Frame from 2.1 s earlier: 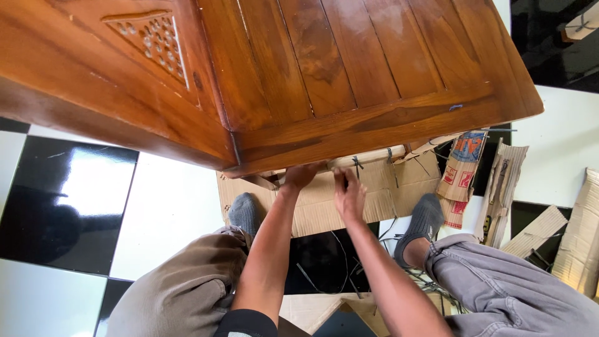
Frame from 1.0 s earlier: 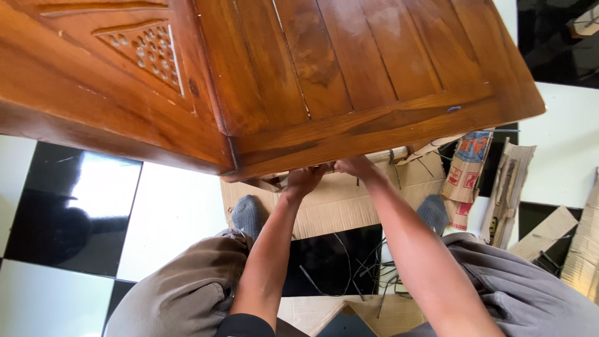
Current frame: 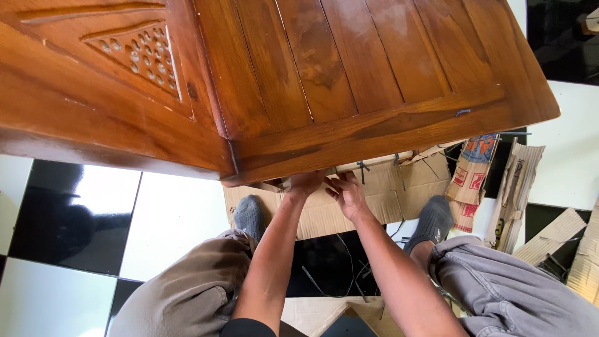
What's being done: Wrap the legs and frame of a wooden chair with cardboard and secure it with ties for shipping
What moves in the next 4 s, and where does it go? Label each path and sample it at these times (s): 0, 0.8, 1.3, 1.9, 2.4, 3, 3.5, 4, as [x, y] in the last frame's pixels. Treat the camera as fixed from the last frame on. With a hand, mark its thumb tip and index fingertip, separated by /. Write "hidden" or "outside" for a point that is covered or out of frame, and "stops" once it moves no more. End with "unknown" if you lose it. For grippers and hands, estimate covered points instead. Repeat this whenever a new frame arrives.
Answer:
dark plastic tie strip: [333, 172] [338, 185] [338, 180] [340, 180] [340, 181] [340, 181] [332, 165] [337, 166]
left hand: [323, 161]/[321, 165] [321, 159]/[330, 162] [342, 170]/[333, 169] [331, 162]/[325, 163] [315, 157]/[317, 166] [339, 172]/[338, 163] [337, 171]/[333, 167] [337, 176]/[337, 168]
right hand: [332, 181]/[336, 169] [338, 184]/[335, 184] [337, 187]/[340, 190] [347, 193]/[349, 197] [347, 199]/[346, 202] [343, 191]/[344, 194] [336, 167]/[338, 169] [343, 158]/[349, 162]

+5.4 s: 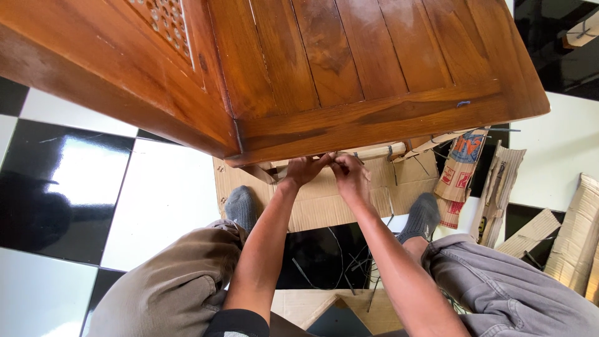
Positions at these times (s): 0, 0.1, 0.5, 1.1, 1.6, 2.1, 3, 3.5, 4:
left hand: [337, 154]/[325, 167] [337, 154]/[328, 161] [324, 156]/[326, 157] [321, 153]/[325, 156] [318, 154]/[333, 149] [309, 149]/[316, 148] [316, 152]/[320, 148] [317, 154]/[316, 148] [322, 158]/[328, 158]

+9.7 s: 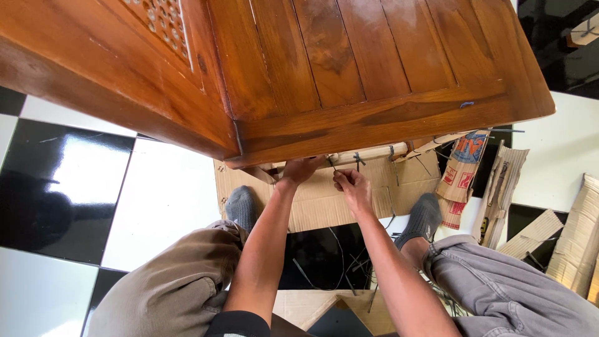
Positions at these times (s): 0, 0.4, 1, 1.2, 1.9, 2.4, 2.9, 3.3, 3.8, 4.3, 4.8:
dark plastic tie strip: hidden hidden hidden hidden [378, 230] [374, 233] [350, 244] [350, 239] [345, 243] [338, 218] [339, 219]
left hand: [315, 152]/[325, 154] [319, 148]/[322, 154] [320, 153]/[314, 159] [324, 159]/[324, 149] [332, 230]/[333, 218] [328, 233]/[331, 223] [327, 234]/[332, 223] [329, 234]/[333, 223] [332, 227]/[330, 225] [337, 215]/[337, 215] [316, 200]/[317, 190]
right hand: [335, 175]/[336, 174] [333, 179]/[334, 181] [333, 193]/[334, 196] [347, 215]/[347, 215] [384, 214]/[383, 210] [368, 243]/[376, 225] [359, 235]/[351, 227] [351, 239]/[352, 235] [349, 233]/[349, 232] [336, 222]/[338, 218] [338, 217]/[340, 218]

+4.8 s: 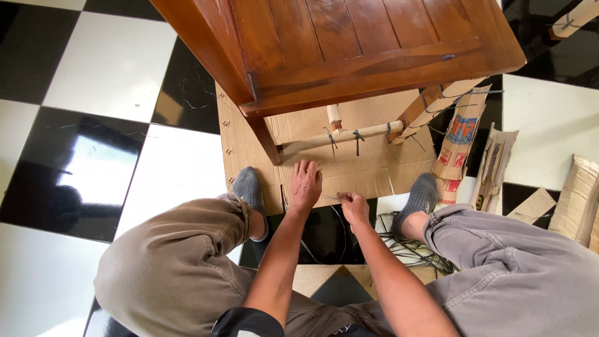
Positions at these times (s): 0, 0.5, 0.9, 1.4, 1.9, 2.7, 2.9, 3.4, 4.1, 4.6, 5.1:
dark plastic tie strip: [339, 198] [326, 184] [320, 157] [313, 169] [313, 170] [304, 156] [304, 151] [307, 142] [305, 147] [308, 155] [308, 157]
left hand: [318, 174]/[319, 164] [304, 149]/[307, 127] [303, 149]/[304, 131] [300, 146]/[301, 147] [305, 142]/[302, 153] [305, 141]/[297, 148] [309, 139]/[302, 151] [307, 145]/[302, 146] [308, 143]/[300, 153] [310, 145]/[300, 156] [309, 145]/[301, 158]
right hand: [338, 195]/[340, 197] [327, 189]/[331, 188] [320, 160]/[322, 161] [314, 155]/[312, 152] [311, 154]/[310, 151] [304, 157]/[303, 156] [306, 148]/[305, 154] [307, 132]/[306, 137] [320, 151]/[310, 164] [311, 155]/[318, 147] [305, 154]/[308, 142]

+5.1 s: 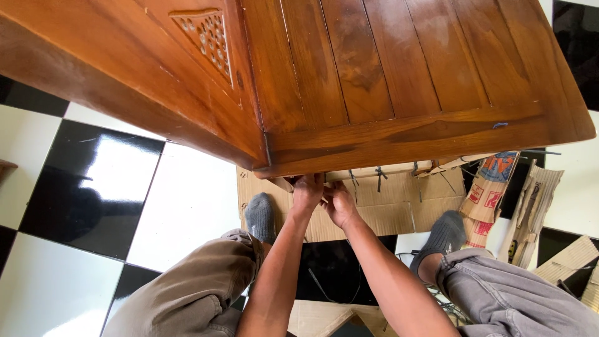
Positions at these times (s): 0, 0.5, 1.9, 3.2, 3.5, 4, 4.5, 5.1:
left hand: [326, 174]/[317, 186] [327, 174]/[316, 184] [325, 183]/[329, 178] [328, 182]/[326, 181] [323, 179]/[321, 185] [330, 181]/[330, 179] [318, 172]/[313, 181] [321, 171]/[317, 175]
right hand: [322, 189]/[326, 174] [323, 187]/[321, 185] [327, 194]/[324, 192] [328, 187]/[328, 185] [332, 184]/[329, 186] [334, 179]/[333, 181] [328, 189]/[328, 188] [330, 189]/[328, 189]

